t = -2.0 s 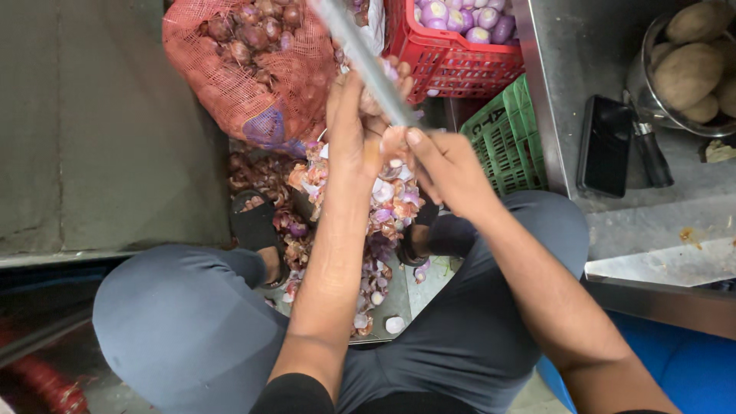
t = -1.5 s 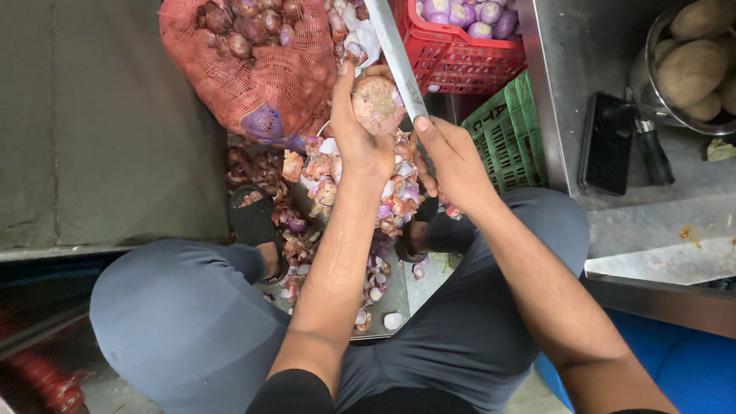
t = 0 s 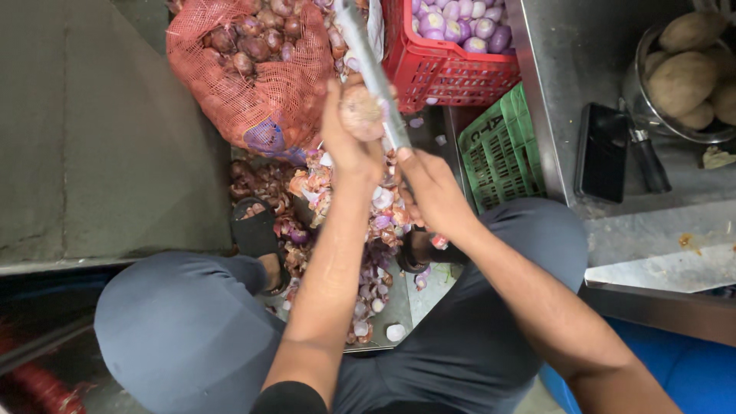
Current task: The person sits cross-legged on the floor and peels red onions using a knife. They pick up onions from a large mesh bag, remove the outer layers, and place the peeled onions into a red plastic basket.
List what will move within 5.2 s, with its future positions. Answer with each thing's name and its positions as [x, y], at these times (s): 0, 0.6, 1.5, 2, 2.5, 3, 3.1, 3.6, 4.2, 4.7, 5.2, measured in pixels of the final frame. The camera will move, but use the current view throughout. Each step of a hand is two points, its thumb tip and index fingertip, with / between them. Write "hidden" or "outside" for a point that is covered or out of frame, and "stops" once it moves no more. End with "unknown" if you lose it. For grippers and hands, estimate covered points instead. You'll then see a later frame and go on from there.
long steel knife: [385, 106] [419, 79] [383, 87] [389, 80] [333, 152] [411, 94] [426, 90] [365, 118] [420, 86] [338, 180] [434, 89]
large red onion: [362, 113] [405, 108] [397, 132] [391, 122] [379, 103] [400, 121] [410, 124] [410, 116] [415, 128] [391, 100] [418, 125]
left hand: [329, 83]/[363, 77] [375, 90]/[411, 75] [372, 90]/[411, 101] [361, 90]/[384, 88] [353, 80]/[371, 85] [383, 84]/[399, 90] [400, 84]/[411, 98] [394, 82]/[393, 97] [410, 100]/[423, 106] [367, 78]/[382, 95] [407, 96]/[420, 125]
right hand: [405, 146]/[400, 178] [423, 130]/[430, 169] [403, 141]/[427, 183] [403, 138]/[413, 143] [383, 194]/[394, 185] [413, 142]/[426, 139] [418, 137]/[432, 133] [398, 157]/[436, 169] [425, 131]/[431, 134] [386, 204]/[409, 192] [424, 136]/[429, 127]

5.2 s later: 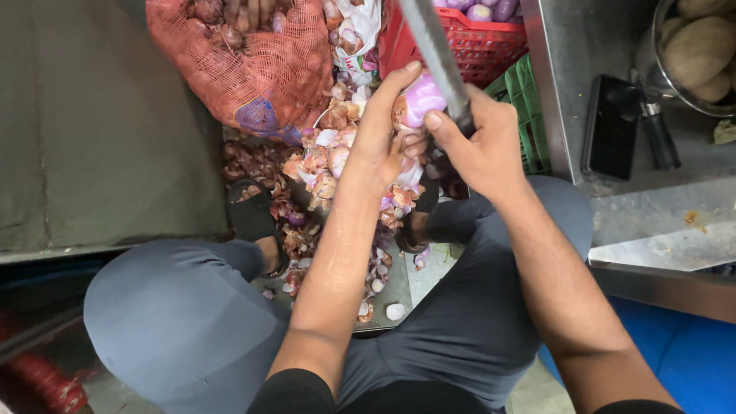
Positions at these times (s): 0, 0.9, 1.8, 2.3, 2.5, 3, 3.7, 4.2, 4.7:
long steel knife: [439, 60] [428, 65] [413, 69] [444, 71] [395, 76] [430, 69] [445, 70] [387, 85] [448, 70]
large red onion: [421, 100] [416, 105] [399, 100] [424, 98] [428, 89] [420, 106] [417, 106] [367, 89] [404, 88]
left hand: [409, 69]/[424, 100] [409, 68]/[425, 69] [382, 59]/[403, 63] [412, 65]/[431, 72] [413, 73]/[425, 68] [419, 71]/[416, 73] [414, 77]/[420, 88] [345, 58]/[362, 61] [387, 57]/[391, 71]
right hand: [428, 112]/[433, 103] [423, 115]/[426, 120] [419, 131]/[426, 127] [412, 127]/[454, 93] [407, 128]/[433, 127] [407, 134]/[445, 87] [426, 122]/[441, 121] [398, 156]/[411, 149] [424, 110]/[444, 112]

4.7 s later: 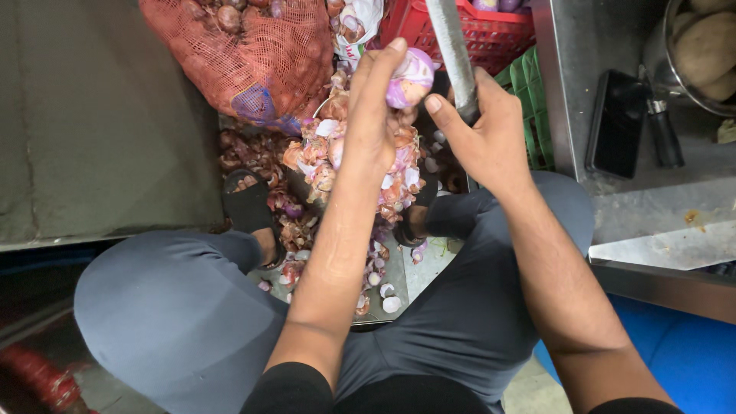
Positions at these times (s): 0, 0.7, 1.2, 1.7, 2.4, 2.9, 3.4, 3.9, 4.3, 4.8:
long steel knife: [457, 60] [402, 64] [435, 59] [423, 59] [412, 67] [425, 63] [431, 58] [424, 58] [356, 106] [422, 70]
large red onion: [409, 78] [417, 98] [407, 88] [418, 100] [418, 94] [427, 98] [411, 92] [421, 100] [400, 80] [380, 64]
left hand: [393, 46]/[397, 60] [401, 63]/[417, 60] [393, 52]/[411, 72] [407, 68]/[425, 82] [400, 71]/[420, 83] [412, 74]/[431, 89] [392, 65]/[417, 66] [402, 69]/[421, 68] [373, 65]/[395, 65] [349, 45]/[364, 45]
right hand: [431, 101]/[451, 104] [419, 115]/[443, 125] [428, 101]/[444, 107] [428, 102]/[441, 108] [422, 111]/[433, 117] [428, 103]/[431, 110] [427, 104]/[448, 106] [425, 106]/[440, 109] [398, 148]/[429, 145] [411, 120]/[429, 109]

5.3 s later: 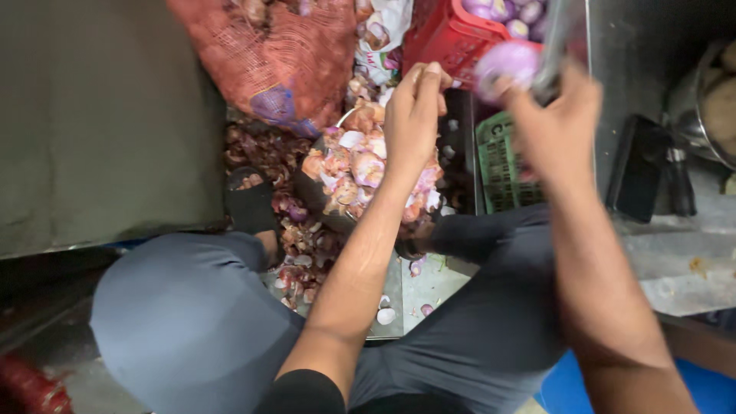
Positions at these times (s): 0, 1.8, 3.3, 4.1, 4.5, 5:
long steel knife: [554, 52] [478, 62] [468, 47] [453, 42] [397, 96] [484, 66]
small red onion: hidden hidden [430, 84] [455, 114] [439, 101] [439, 77]
right hand: [508, 85]/[520, 82] [476, 123]/[483, 102] [475, 110]/[453, 141] [462, 133]/[469, 176] [437, 156]/[454, 173] [471, 129]/[455, 145]

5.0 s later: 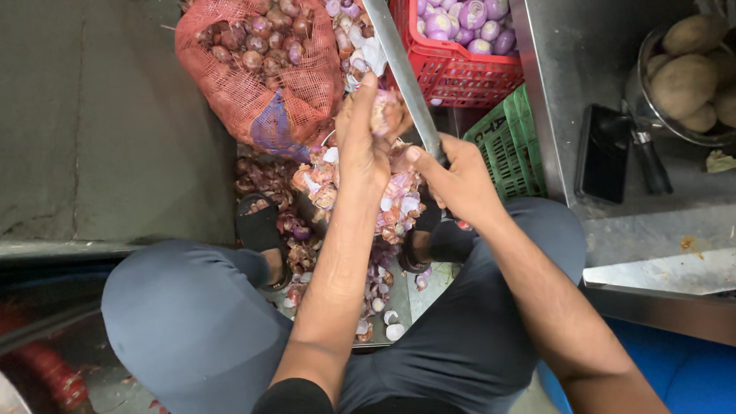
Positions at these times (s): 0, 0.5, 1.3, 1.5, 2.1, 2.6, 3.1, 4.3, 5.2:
long steel knife: [415, 101] [404, 93] [386, 106] [380, 97] [416, 84] [464, 73] [445, 85] [444, 92] [385, 111]
small red onion: [385, 114] [387, 130] [394, 146] [397, 144] [393, 107] [420, 99] [413, 92] [425, 130] [406, 122]
left hand: [366, 77]/[381, 101] [368, 98]/[388, 106] [378, 91]/[409, 124] [368, 104]/[403, 124] [373, 90]/[389, 85] [415, 98]/[423, 80] [415, 107]/[419, 63] [433, 154]/[432, 109] [392, 96]/[411, 94]
right hand: [413, 149]/[408, 165] [418, 135]/[408, 164] [399, 150]/[404, 159] [401, 155]/[413, 180] [417, 142]/[422, 141] [447, 119]/[450, 107] [465, 117]/[442, 140] [442, 129]/[438, 152] [409, 162]/[421, 169]

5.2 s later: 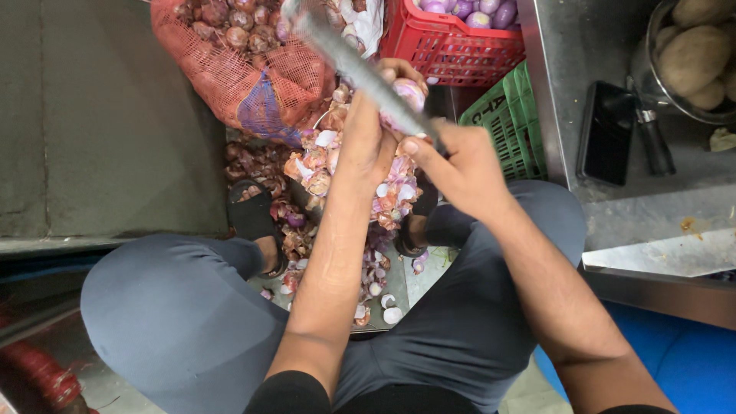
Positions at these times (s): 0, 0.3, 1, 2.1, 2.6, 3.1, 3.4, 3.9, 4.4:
long steel knife: [379, 92] [426, 77] [381, 97] [429, 81] [385, 98] [420, 80] [431, 79] [378, 105] [464, 71]
small red onion: [403, 103] [414, 119] [413, 108] [418, 118] [402, 107] [397, 101] [419, 121] [398, 106] [408, 103]
left hand: [387, 75]/[408, 73] [399, 82]/[416, 69] [397, 72]/[410, 88] [418, 82]/[427, 88] [396, 70]/[385, 85] [388, 68]/[391, 74] [425, 86]/[422, 88] [383, 79]/[390, 76] [397, 83]/[406, 72]
right hand: [406, 146]/[418, 153] [421, 126]/[419, 128] [405, 144]/[427, 152] [406, 141]/[442, 101] [403, 151]/[423, 141] [403, 144]/[423, 101] [405, 144]/[437, 106] [403, 161]/[422, 151] [424, 124]/[432, 107]

